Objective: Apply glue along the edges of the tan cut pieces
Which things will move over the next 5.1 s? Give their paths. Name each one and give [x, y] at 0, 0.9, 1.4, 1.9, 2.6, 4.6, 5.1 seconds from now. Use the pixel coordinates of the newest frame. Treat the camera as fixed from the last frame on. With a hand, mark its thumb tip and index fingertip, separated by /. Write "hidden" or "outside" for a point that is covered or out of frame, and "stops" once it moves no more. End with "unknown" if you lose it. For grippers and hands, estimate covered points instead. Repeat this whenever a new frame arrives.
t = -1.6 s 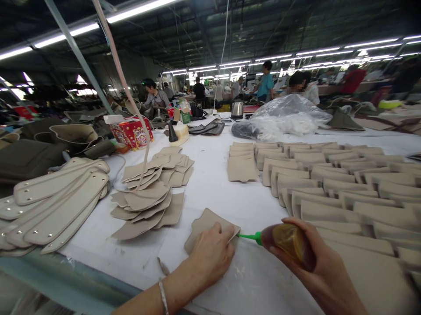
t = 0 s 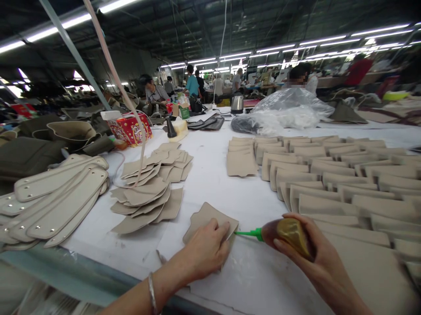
amber glue bottle with green nozzle: [286, 236] [284, 258] [279, 268] [284, 258] [287, 253] hidden hidden
tan cut piece: [210, 228] [211, 233] [211, 234] [211, 233] [212, 232] [244, 168] [244, 168]
left hand: [225, 240]/[231, 230] [225, 242]/[231, 228] [226, 242]/[232, 229] [225, 242]/[232, 229] [225, 241]/[232, 227] [209, 178]/[208, 174] [190, 171]/[188, 169]
right hand: [278, 238]/[285, 220] [277, 260]/[279, 237] [277, 267]/[279, 241] [278, 260]/[282, 236] [281, 256]/[286, 232] unknown

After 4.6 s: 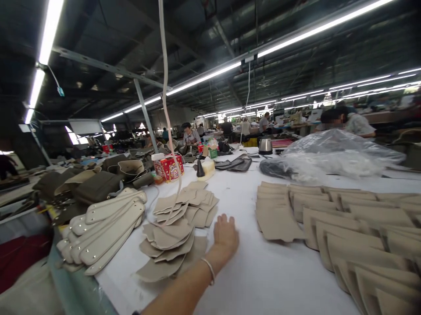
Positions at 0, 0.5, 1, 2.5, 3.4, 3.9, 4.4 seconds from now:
tan cut piece: hidden [203, 206] [241, 302] [229, 314] [229, 314] outside outside
left hand: [236, 231]/[235, 226] [216, 218]/[214, 215] outside outside outside outside outside/[260, 312]

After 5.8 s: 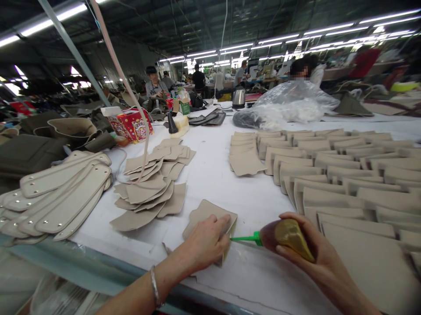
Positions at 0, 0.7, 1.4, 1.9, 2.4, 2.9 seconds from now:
amber glue bottle with green nozzle: [285, 238] [284, 231] [300, 230] [311, 231] [298, 232] [283, 228]
left hand: [224, 234]/[232, 219] [224, 233]/[231, 218] [211, 216]/[210, 206] [231, 234]/[222, 217] [224, 224]/[233, 218] [222, 224]/[231, 215]
right hand: [278, 242]/[282, 219] [279, 232]/[284, 211] [305, 221]/[292, 213] [315, 222]/[300, 215] [294, 231]/[297, 214] [274, 233]/[283, 213]

